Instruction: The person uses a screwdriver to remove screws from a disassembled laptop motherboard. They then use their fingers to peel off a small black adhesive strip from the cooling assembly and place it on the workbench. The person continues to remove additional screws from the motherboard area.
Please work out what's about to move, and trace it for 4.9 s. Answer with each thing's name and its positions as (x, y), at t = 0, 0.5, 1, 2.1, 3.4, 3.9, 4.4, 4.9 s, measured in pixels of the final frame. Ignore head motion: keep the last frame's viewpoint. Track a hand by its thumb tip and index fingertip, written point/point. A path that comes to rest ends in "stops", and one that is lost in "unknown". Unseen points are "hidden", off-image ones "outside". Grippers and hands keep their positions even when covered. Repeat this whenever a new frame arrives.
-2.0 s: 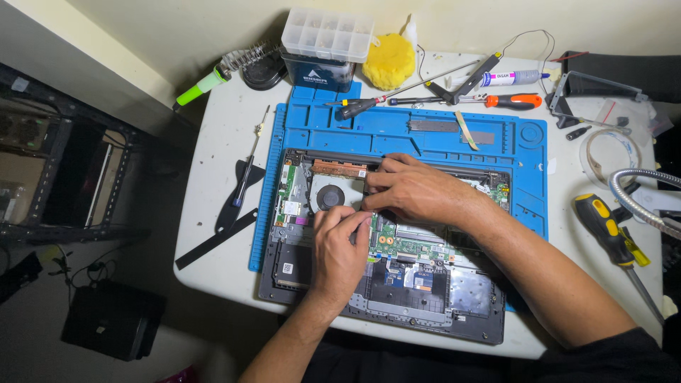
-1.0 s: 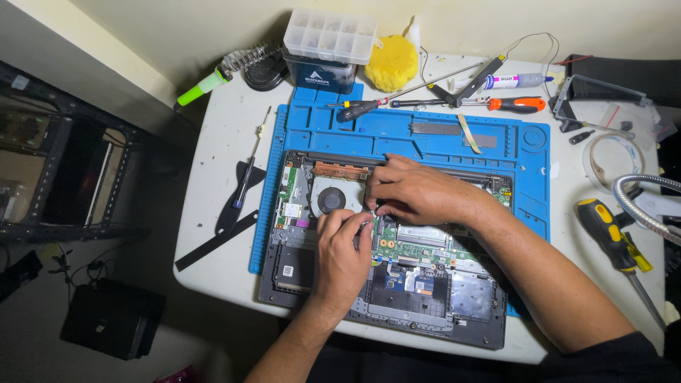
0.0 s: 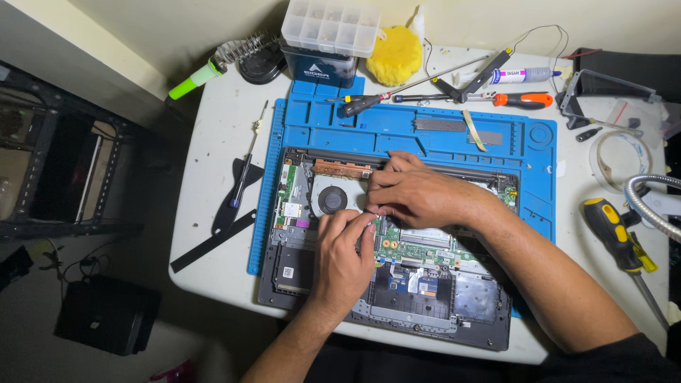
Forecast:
small wireless card with white label: (292, 210) (292, 210) (292, 210) (284, 212) (365, 226) (368, 226) stops
left hand: (370, 225)/(375, 219) (382, 231)/(375, 217) (235, 189)/(230, 172) (286, 211)/(283, 204) (361, 233)/(365, 215) (365, 229)/(370, 213) stops
right hand: (376, 217)/(371, 212) (375, 215)/(371, 212) (423, 256)/(421, 238) (466, 302)/(471, 288) (364, 212)/(364, 208) (404, 213)/(405, 209) (440, 248)/(439, 242) (442, 243)/(442, 240)

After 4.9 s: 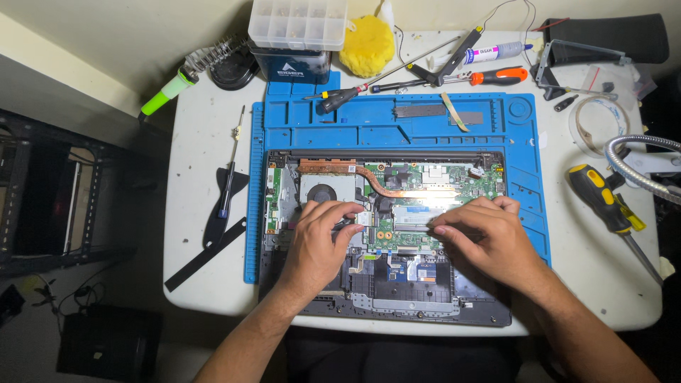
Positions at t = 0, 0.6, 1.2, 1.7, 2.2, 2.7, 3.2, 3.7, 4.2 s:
left hand: (361, 223)/(362, 207) (361, 224)/(364, 209) (348, 227)/(358, 205) (350, 211)/(359, 205) (352, 208)/(358, 204) (349, 210)/(359, 210) (348, 209)/(351, 209) (347, 210)/(348, 210) (342, 217)/(348, 215)
right hand: (435, 229)/(435, 226) (433, 229)/(433, 226) (366, 232)/(365, 208) (365, 229)/(368, 214) (366, 228)/(369, 213) (367, 227)/(368, 212) (365, 229)/(367, 213) (367, 227)/(371, 219) (366, 229)/(366, 215)

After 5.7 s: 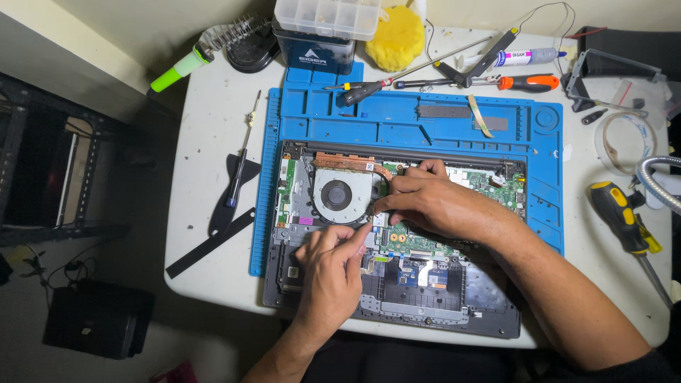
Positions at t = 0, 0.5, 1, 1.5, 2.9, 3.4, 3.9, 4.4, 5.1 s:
black precision screwdriver with blue cap: (244, 152) (244, 152) (241, 154) (348, 243) (376, 298) (370, 297) (370, 303) (379, 318) (384, 317)
left hand: (356, 252)/(372, 227) (332, 233)/(326, 217) (237, 176)/(231, 172) (318, 275)/(318, 260) (361, 305)/(344, 298) (355, 305)/(340, 298) (356, 317)/(340, 306) (377, 329)/(361, 327) (387, 326)/(380, 330)
right hand: (393, 219)/(373, 214) (401, 240)/(376, 215) (399, 256)/(393, 230) (433, 232)/(439, 181) (461, 297)/(463, 284) (459, 298)/(462, 287) (456, 298)/(461, 291) (466, 318)/(457, 304) (457, 291)/(437, 288)

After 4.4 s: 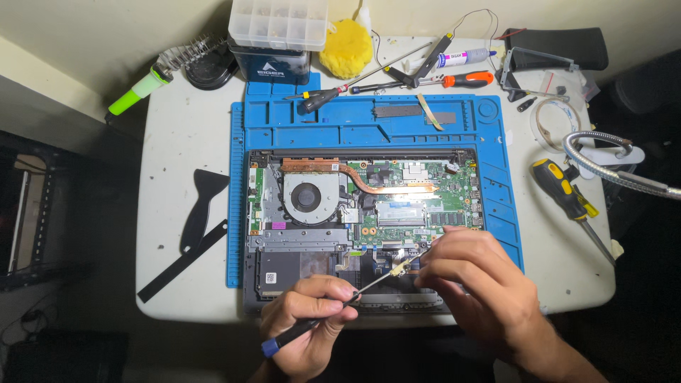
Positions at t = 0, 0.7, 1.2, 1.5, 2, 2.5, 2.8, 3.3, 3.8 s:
black precision screwdriver with blue cap: (351, 298) (355, 299) (352, 295) (343, 287) (337, 301) (333, 300) (344, 300) (356, 302) (348, 284)
left hand: (351, 310)/(336, 311) (361, 307)/(353, 310) (356, 303)/(350, 307) (344, 299)/(332, 299) (321, 316)/(309, 313) (317, 316)/(305, 311) (338, 316)/(326, 312) (356, 313)/(341, 311) (332, 297)/(320, 290)
right hand: (428, 285)/(420, 275) (421, 265)/(404, 267) (432, 257)/(398, 263) (449, 254)/(442, 261) (445, 260)/(443, 266) (440, 255)/(439, 261) (443, 273)/(437, 281) (425, 272)/(419, 293) (406, 285)/(418, 278)

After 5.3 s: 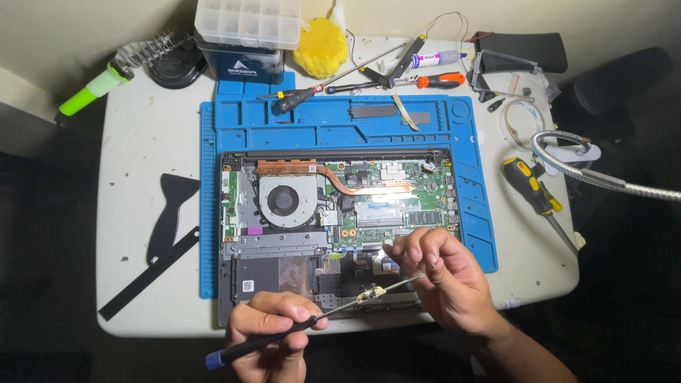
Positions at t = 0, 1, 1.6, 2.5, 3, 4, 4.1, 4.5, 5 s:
black precision screwdriver with blue cap: (317, 317) (307, 309) (296, 297) (236, 281) (236, 262) (254, 230) (256, 230) (258, 229) (269, 224)
left hand: (299, 339)/(285, 329) (294, 322)/(283, 319) (281, 310)/(267, 310) (231, 287)/(216, 288) (234, 267)/(221, 267) (255, 229)/(246, 227) (259, 229)/(249, 226) (264, 224)/(258, 226) (285, 220)/(278, 217)
right hand: (433, 260)/(429, 266) (400, 265)/(396, 268) (381, 264)/(376, 263) (363, 275)/(361, 244) (337, 269)/(325, 221) (336, 274)/(325, 219) stops

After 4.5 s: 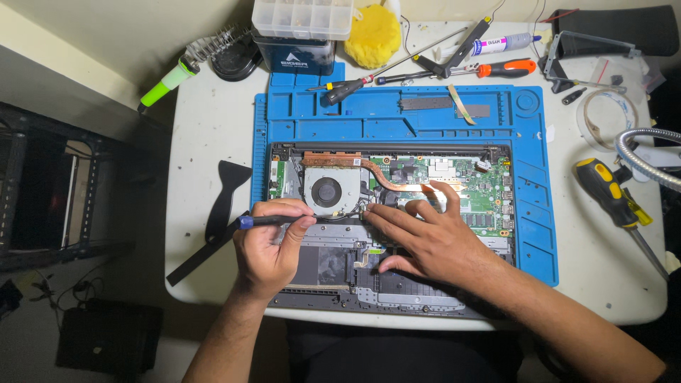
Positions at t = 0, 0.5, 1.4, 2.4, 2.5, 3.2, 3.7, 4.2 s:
black precision screwdriver with blue cap: (302, 219) (312, 215) (357, 198) (360, 199) (359, 200) (358, 201) (351, 195) (364, 194)
left hand: (308, 215)/(302, 217) (328, 213)/(321, 210) (365, 192)/(370, 164) (371, 211)/(364, 185) (362, 198)/(367, 179) (358, 201)/(382, 169) (353, 198)/(353, 186) (355, 208)/(352, 177)
right hand: (375, 271)/(368, 214) (373, 272)/(367, 213) (373, 262)/(371, 214) (378, 254)/(375, 214) (378, 252)/(371, 213) (380, 249)/(369, 214) (392, 242)/(377, 216) (361, 210)/(353, 193)

